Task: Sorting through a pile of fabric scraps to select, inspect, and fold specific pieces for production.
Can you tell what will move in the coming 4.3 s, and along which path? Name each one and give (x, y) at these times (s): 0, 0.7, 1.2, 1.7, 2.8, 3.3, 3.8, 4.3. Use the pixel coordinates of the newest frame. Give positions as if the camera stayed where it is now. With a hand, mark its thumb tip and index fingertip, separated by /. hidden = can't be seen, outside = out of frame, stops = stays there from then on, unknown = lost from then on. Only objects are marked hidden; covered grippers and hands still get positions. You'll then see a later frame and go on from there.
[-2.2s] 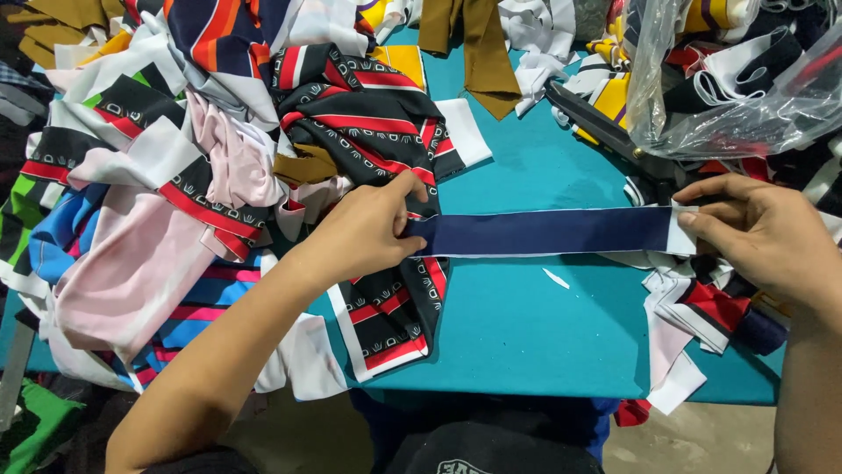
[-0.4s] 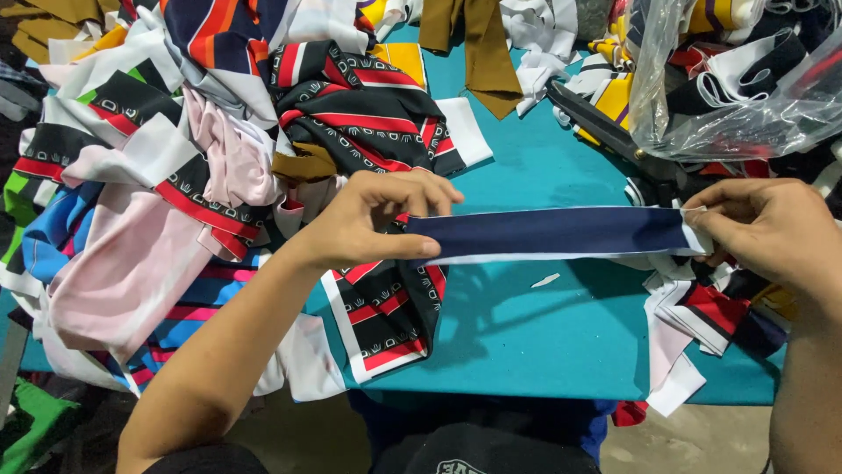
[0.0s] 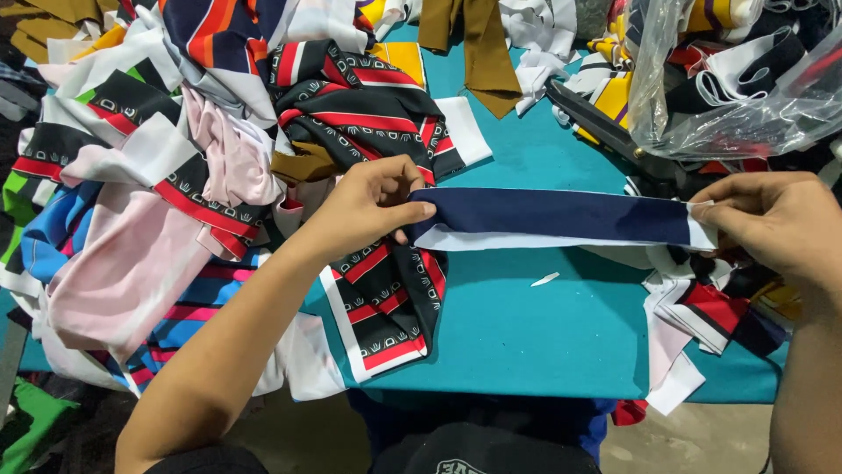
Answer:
navy fabric strip with white edges: (559, 217) (578, 241) (582, 235) (587, 232) (594, 221) (533, 242) (516, 249) (529, 240)
left hand: (435, 210)/(419, 201) (455, 247)/(436, 246) (460, 241)/(448, 239) (464, 248)/(452, 228) (469, 254)/(475, 261) (487, 277)/(504, 274) (495, 261)/(501, 264) (495, 260)/(511, 257)
right hand: (693, 213)/(688, 213) (701, 206)/(699, 204) (717, 201)/(729, 190) (729, 194)/(743, 181) (715, 186)/(740, 171) (578, 225)/(582, 213) (513, 256)/(507, 240) (520, 264)/(512, 246)

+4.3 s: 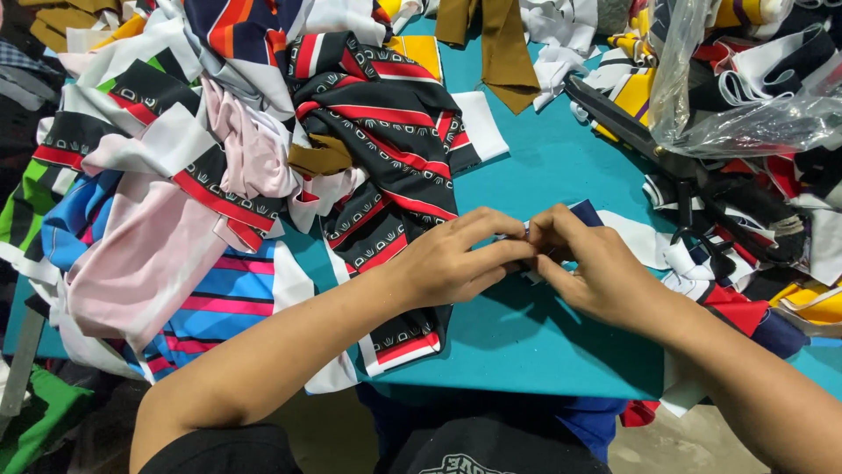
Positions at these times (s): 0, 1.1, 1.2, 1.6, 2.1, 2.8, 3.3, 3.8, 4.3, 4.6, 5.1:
navy fabric strip with white edges: (546, 237) (525, 245) (524, 244) (526, 253) (522, 201) (532, 210) (542, 205) (562, 218) (529, 234) (541, 239) (541, 236)
left hand: (511, 256)/(528, 253) (512, 241)/(514, 239) (510, 238)/(510, 236) (512, 236)/(517, 228) (466, 183)/(472, 143) (484, 214)/(493, 196) (484, 206)/(494, 187) (511, 255)/(527, 233) (505, 248)/(510, 236) (507, 261)/(512, 251) (498, 255)/(509, 247)
right hand: (536, 261)/(528, 242) (513, 260)/(503, 244) (514, 260)/(501, 247) (516, 268)/(506, 264) (576, 239)/(559, 222) (575, 224)/(569, 200) (590, 206)/(589, 191) (584, 189)/(593, 172) (526, 259)/(523, 241) (562, 212)/(562, 197) (588, 228)/(579, 196)

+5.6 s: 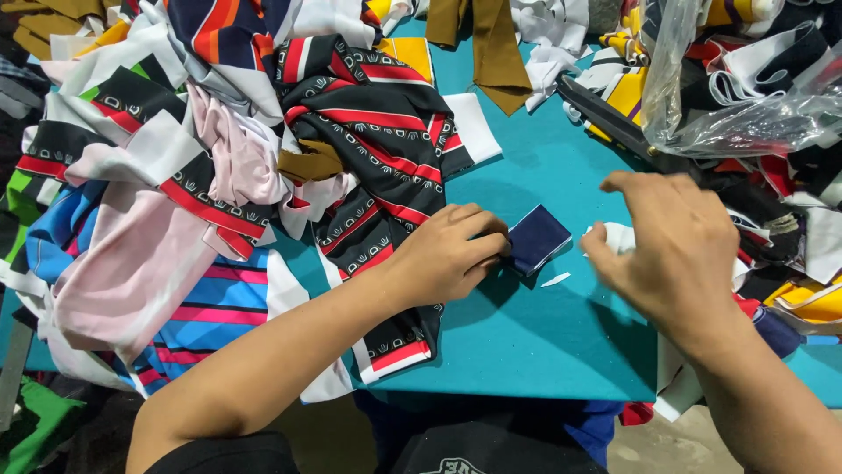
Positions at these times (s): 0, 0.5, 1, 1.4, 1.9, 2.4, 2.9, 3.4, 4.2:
navy fabric strip with white edges: (537, 238) (531, 249) (523, 246) (519, 243) (515, 241) (509, 248) (515, 238) (524, 225) (646, 158)
left hand: (493, 263)/(504, 251) (505, 268)/(504, 259) (508, 256)/(512, 245) (511, 246)/(508, 252) (504, 245)/(514, 231) (504, 238)/(517, 233) (500, 236)/(521, 215) (509, 235)/(518, 222) (631, 225)/(608, 216)
right hand: (598, 226)/(610, 192) (552, 243)/(556, 229) (537, 238)/(536, 223) (528, 235)/(533, 217) (524, 247)/(516, 214) (532, 240)/(514, 235) (522, 247)/(520, 203) (541, 221)/(528, 209) (662, 167)/(697, 137)

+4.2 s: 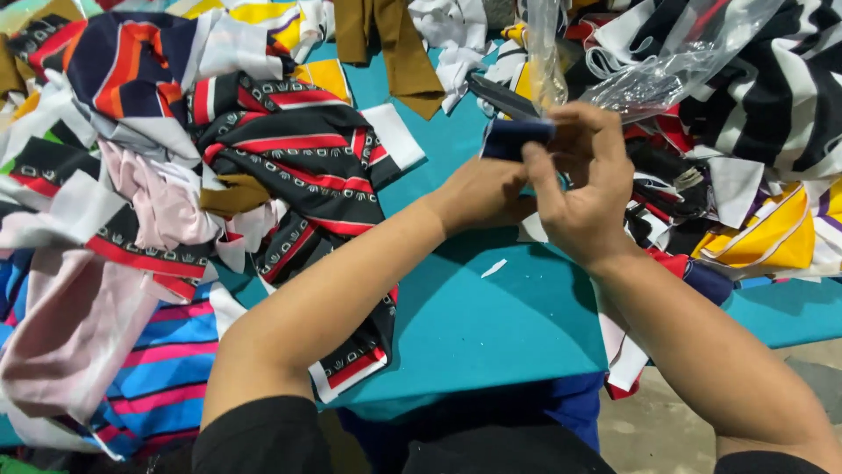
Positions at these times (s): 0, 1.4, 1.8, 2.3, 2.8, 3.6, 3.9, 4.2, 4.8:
black fabric strip with white ends: hidden hidden hidden (548, 191) (434, 224) (416, 233) (432, 216) stops
left hand: (548, 202)/(528, 197) (549, 183)/(567, 155) (543, 164)/(559, 158) (532, 184)/(524, 182) (414, 203)/(415, 202) (418, 201)/(421, 205) (422, 212)/(423, 214) (423, 215)/(417, 217) (420, 210)/(413, 218)
right hand: (531, 144)/(553, 111) (630, 212)/(613, 162) (597, 230)/(593, 213) (567, 255)/(570, 254) (502, 240)/(499, 202) (427, 241)/(413, 193) (454, 203)/(429, 183) (431, 252)/(418, 184) (449, 226)/(434, 218)

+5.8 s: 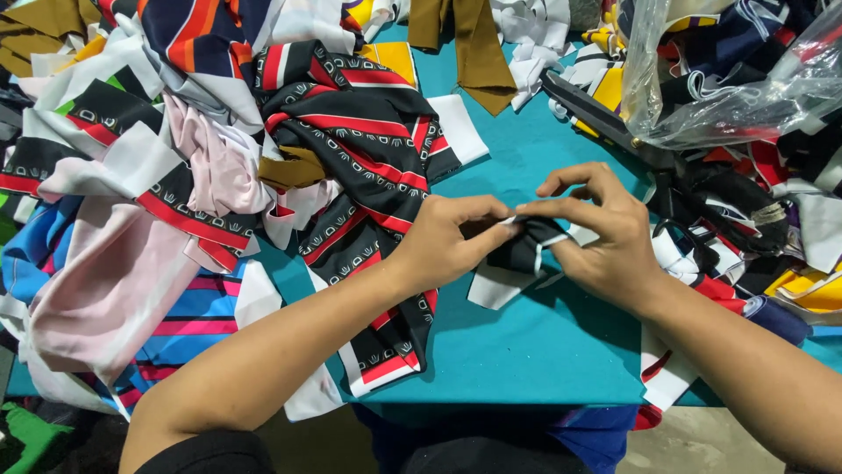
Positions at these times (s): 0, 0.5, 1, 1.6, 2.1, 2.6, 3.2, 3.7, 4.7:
black fabric strip with white ends: (524, 250) (542, 234) (514, 226) (509, 239) (521, 263) (485, 174) (466, 164) (508, 254) (481, 221)
left hand: (515, 229)/(521, 224) (534, 269)/(527, 262) (513, 232)/(534, 195) (520, 222)/(528, 210) (512, 215)/(507, 214) (419, 122)/(407, 118) (365, 101)/(361, 103) (513, 250)/(539, 213) (440, 205)/(446, 201)
right hand: (534, 211)/(523, 210) (574, 195)/(542, 181) (538, 231)/(538, 165) (538, 227)/(542, 174) (511, 260)/(494, 232) (531, 243)/(520, 238) (553, 220)/(544, 226) (522, 270)/(511, 275) (561, 198)/(564, 200)

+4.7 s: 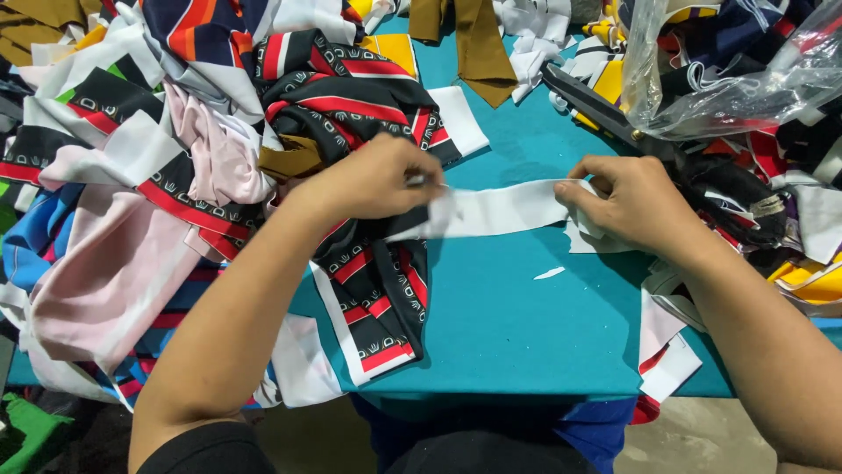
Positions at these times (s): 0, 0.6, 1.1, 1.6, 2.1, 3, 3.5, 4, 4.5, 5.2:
black fabric strip with white ends: (480, 211) (515, 205) (502, 240) (519, 230) (513, 221) (524, 206) (529, 214) (526, 214) (527, 216) (513, 222)
left hand: (439, 194)/(445, 190) (475, 218)/(487, 216) (503, 233)/(511, 231) (539, 195)/(536, 190) (538, 194)/(537, 174) (462, 221)/(470, 176) (475, 233)/(451, 207) (476, 229)/(443, 216) (472, 238)/(478, 216) (455, 246)/(475, 226)
right hand: (561, 189)/(564, 191) (561, 191)/(564, 183) (542, 213)/(534, 213) (556, 190)/(538, 192) (560, 173)/(554, 180) (603, 157)/(602, 160) (750, 256)/(763, 205) (632, 307)/(658, 282) (657, 238)/(603, 212) (595, 190)/(579, 157)

